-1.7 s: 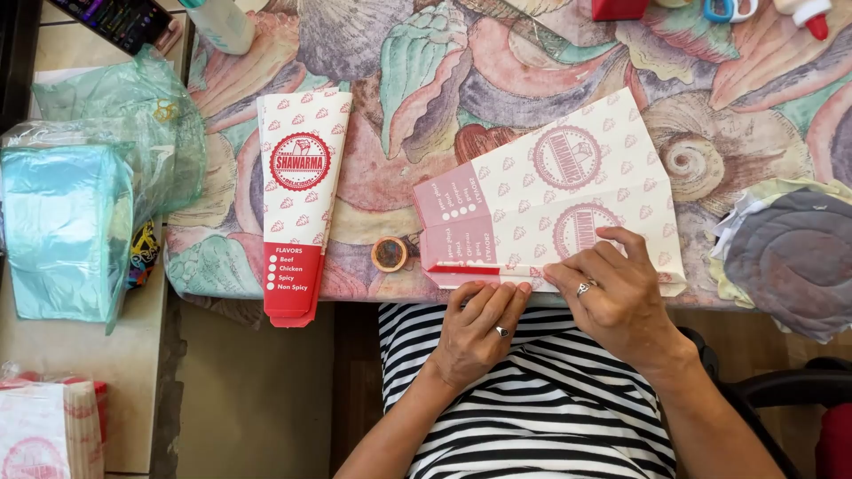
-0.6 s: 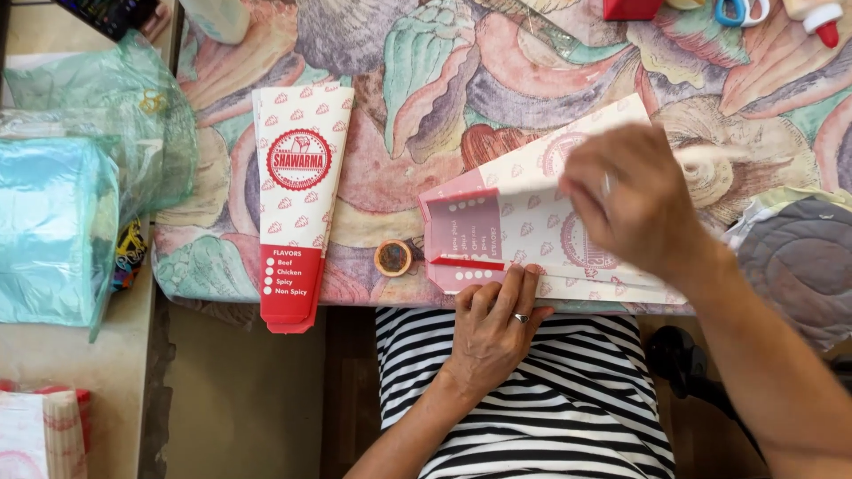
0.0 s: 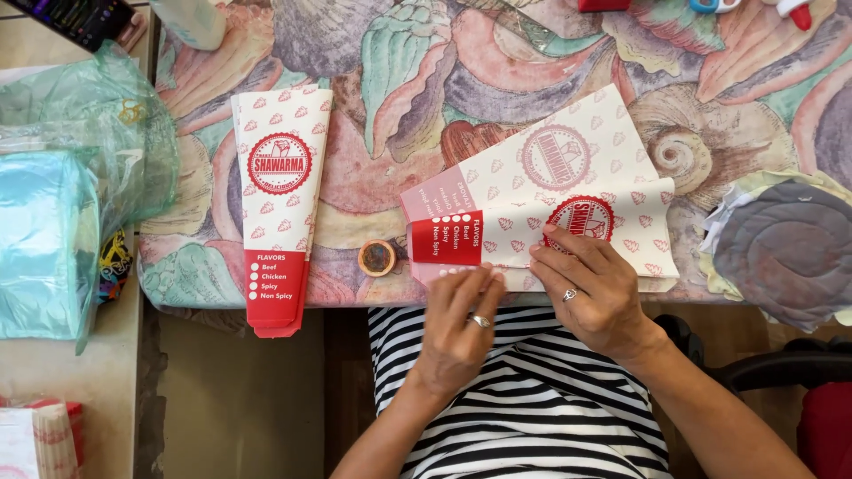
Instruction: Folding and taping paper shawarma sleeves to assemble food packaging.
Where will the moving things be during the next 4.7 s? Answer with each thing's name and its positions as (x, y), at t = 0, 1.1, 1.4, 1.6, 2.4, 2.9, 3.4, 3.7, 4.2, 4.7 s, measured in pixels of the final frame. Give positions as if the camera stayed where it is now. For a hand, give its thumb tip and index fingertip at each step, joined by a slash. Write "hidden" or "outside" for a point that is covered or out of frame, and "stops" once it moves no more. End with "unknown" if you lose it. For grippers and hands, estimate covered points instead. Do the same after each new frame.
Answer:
small orange round roll: (377, 257) (377, 257) (377, 257) (377, 257) (377, 257) (377, 257) (504, 224) (554, 213) (638, 194) hidden
left hand: (498, 294)/(501, 282) (461, 264)/(474, 256) (465, 262)/(482, 254) (463, 266)/(479, 255) (558, 327)/(549, 261) (501, 307)/(522, 283) (492, 301)/(548, 263) (497, 310)/(545, 275) (489, 294)/(551, 263) (484, 313)/(548, 268)
right hand: (532, 263)/(530, 266) (634, 280)/(635, 265) (631, 270)/(636, 263) (651, 274)/(644, 272) (606, 314)/(606, 279) (380, 282)/(388, 270) (502, 239)/(486, 217) (416, 250)/(406, 237) (633, 214)/(628, 184) (433, 238)/(423, 231)

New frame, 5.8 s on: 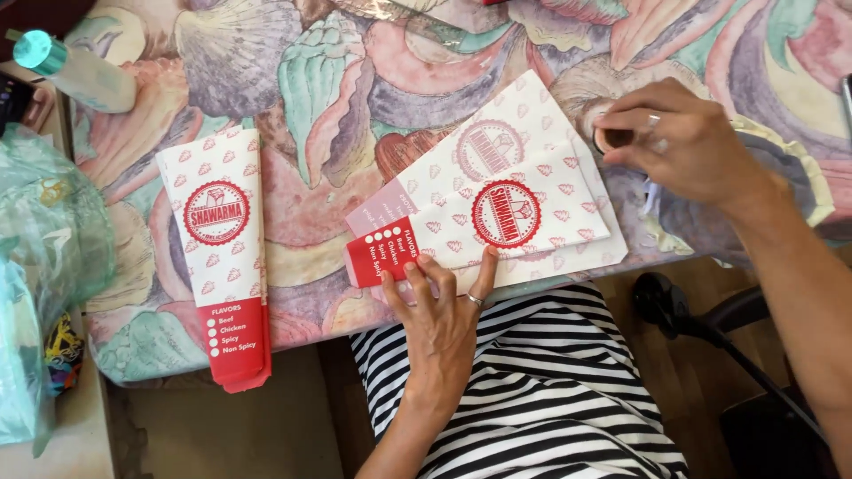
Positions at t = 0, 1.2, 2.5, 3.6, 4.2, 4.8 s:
red and white paper shawarma sleeve: (479, 224) (475, 226) (223, 248) stops
red and white paper shawarma sleeve: (462, 169) (462, 169) (462, 169) (491, 203) stops
left hand: (437, 298)/(488, 249) (497, 311)/(488, 249) (273, 287)/(211, 296) (466, 291)/(454, 277) (466, 291)/(451, 279) (461, 280)/(452, 273)
right hand: (605, 164)/(601, 128) (497, 190)/(485, 177) (594, 195)/(599, 177) (558, 266)/(554, 253) (555, 261)/(555, 255) (548, 267)/(557, 259)

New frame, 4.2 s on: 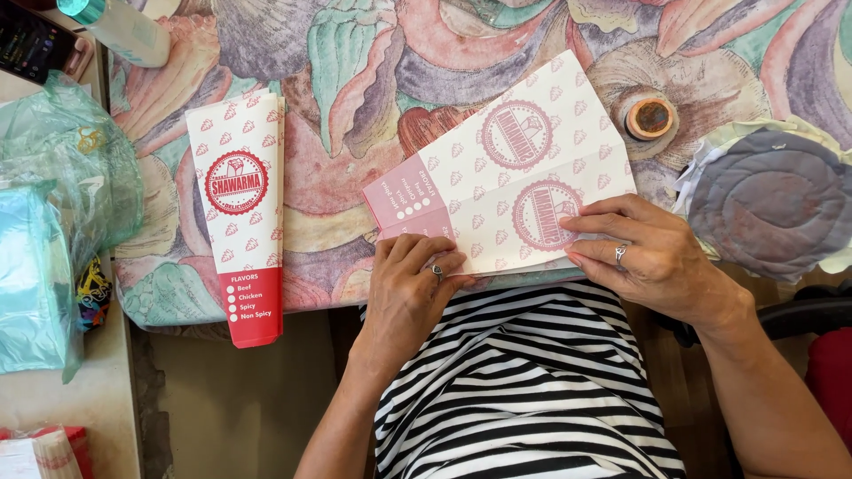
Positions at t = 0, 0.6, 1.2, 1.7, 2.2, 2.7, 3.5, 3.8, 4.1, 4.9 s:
left hand: (475, 274)/(461, 261) (471, 263)/(462, 255) (472, 272)/(461, 263) (478, 276)/(456, 259) (462, 262)/(454, 261) (423, 276)/(416, 272) (408, 262)/(401, 270) stops
right hand: (570, 253)/(571, 246) (561, 258)/(572, 251) (563, 252)/(572, 246) (561, 245)/(569, 242) (495, 267)/(492, 253) (465, 265)/(467, 270) (467, 253)/(476, 261) (466, 251)/(475, 254) (466, 252)/(476, 255) (477, 255)/(490, 254)

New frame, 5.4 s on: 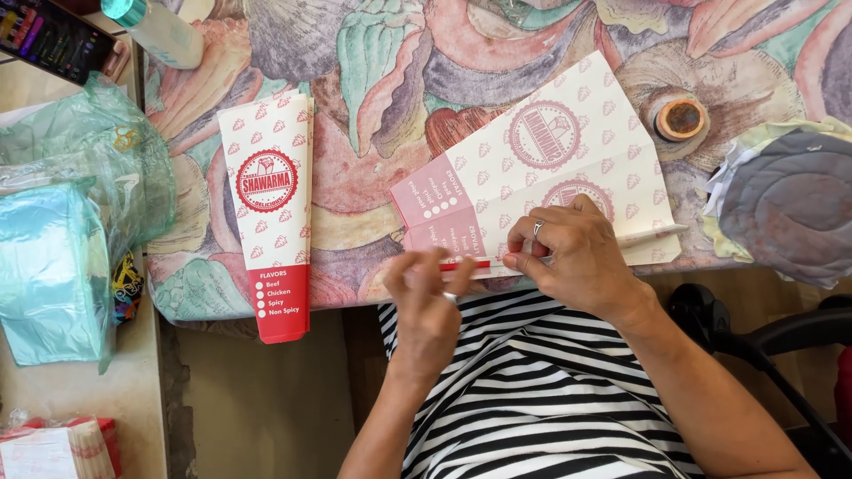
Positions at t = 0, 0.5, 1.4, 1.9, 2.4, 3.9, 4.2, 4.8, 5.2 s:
small orange round roll: (680, 120) (680, 120) (680, 120) (680, 120) (680, 120) (631, 253) (617, 258) (589, 258) (517, 263)
left hand: (448, 274)/(471, 263) (494, 303)/(510, 271) (519, 334)/(548, 257) (471, 282)/(553, 254) (468, 285)/(552, 254) (469, 280)/(548, 249) (465, 286)/(549, 254) (453, 288)/(514, 261) (498, 291)/(488, 257)
right hand: (506, 257)/(517, 254) (559, 258)/(579, 251) (602, 253)/(617, 244) (595, 246)/(603, 244) (619, 240)/(639, 243) (609, 254)/(619, 236) (594, 263)/(605, 247) (571, 274)/(582, 248) (499, 277)/(500, 250)

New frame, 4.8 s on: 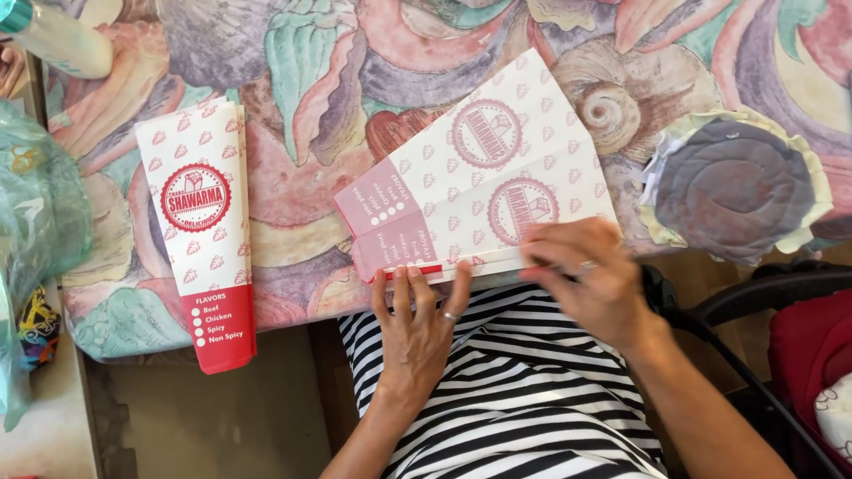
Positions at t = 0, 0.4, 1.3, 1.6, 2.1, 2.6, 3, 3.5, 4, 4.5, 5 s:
small orange round roll: (537, 257) (465, 268) hidden hidden hidden (318, 265) stops
red and white paper shawarma sleeve: (483, 185) (485, 186) (475, 190) (473, 187) (474, 187) (479, 190) (474, 191) (467, 184) (469, 184) (473, 214) (480, 210)
left hand: (407, 296)/(464, 265) (453, 295)/(439, 263) (482, 283)/(464, 254) (375, 284)/(374, 271) (428, 270)/(424, 259) (387, 293)/(390, 269) (457, 295)/(464, 279) (485, 296)/(454, 250) (482, 296)/(454, 251) (480, 285)/(454, 252) (401, 254)/(408, 249)
right hand: (520, 274)/(527, 249) (447, 285)/(446, 258) (488, 269)/(486, 266) (492, 267)/(493, 262) (491, 268)/(492, 265) (488, 259)/(493, 263) (484, 257)/(488, 261) (474, 228)/(482, 222) (438, 109)/(445, 110) (462, 248)/(462, 250) (469, 243)/(470, 245)

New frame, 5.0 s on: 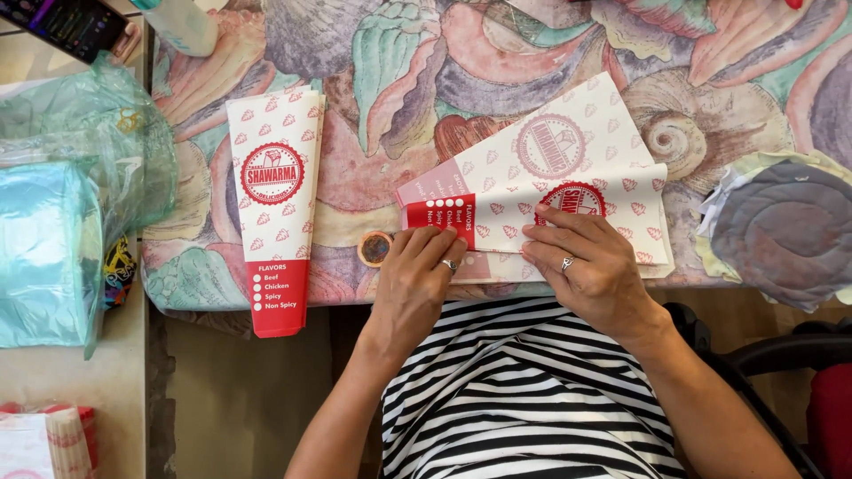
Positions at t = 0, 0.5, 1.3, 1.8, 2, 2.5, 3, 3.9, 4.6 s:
small orange round roll: (375, 247) (375, 247) (375, 247) (375, 247) (375, 247) (375, 247) (375, 247) (487, 212) (612, 177)
left hand: (457, 249)/(464, 246) (454, 247)/(463, 242) (447, 237)/(458, 250) (452, 242)/(470, 241) (454, 250)/(472, 243) (460, 253)/(496, 243) (541, 316)/(538, 245) (489, 285)/(535, 254) (478, 283)/(541, 249)
right hand: (524, 247)/(524, 249) (622, 256)/(618, 252) (620, 252)/(625, 256) (624, 248)/(627, 245) (622, 251)/(628, 247) (633, 261)/(632, 264) (610, 291)/(605, 274) (481, 222)/(473, 215) (606, 197)/(596, 177)

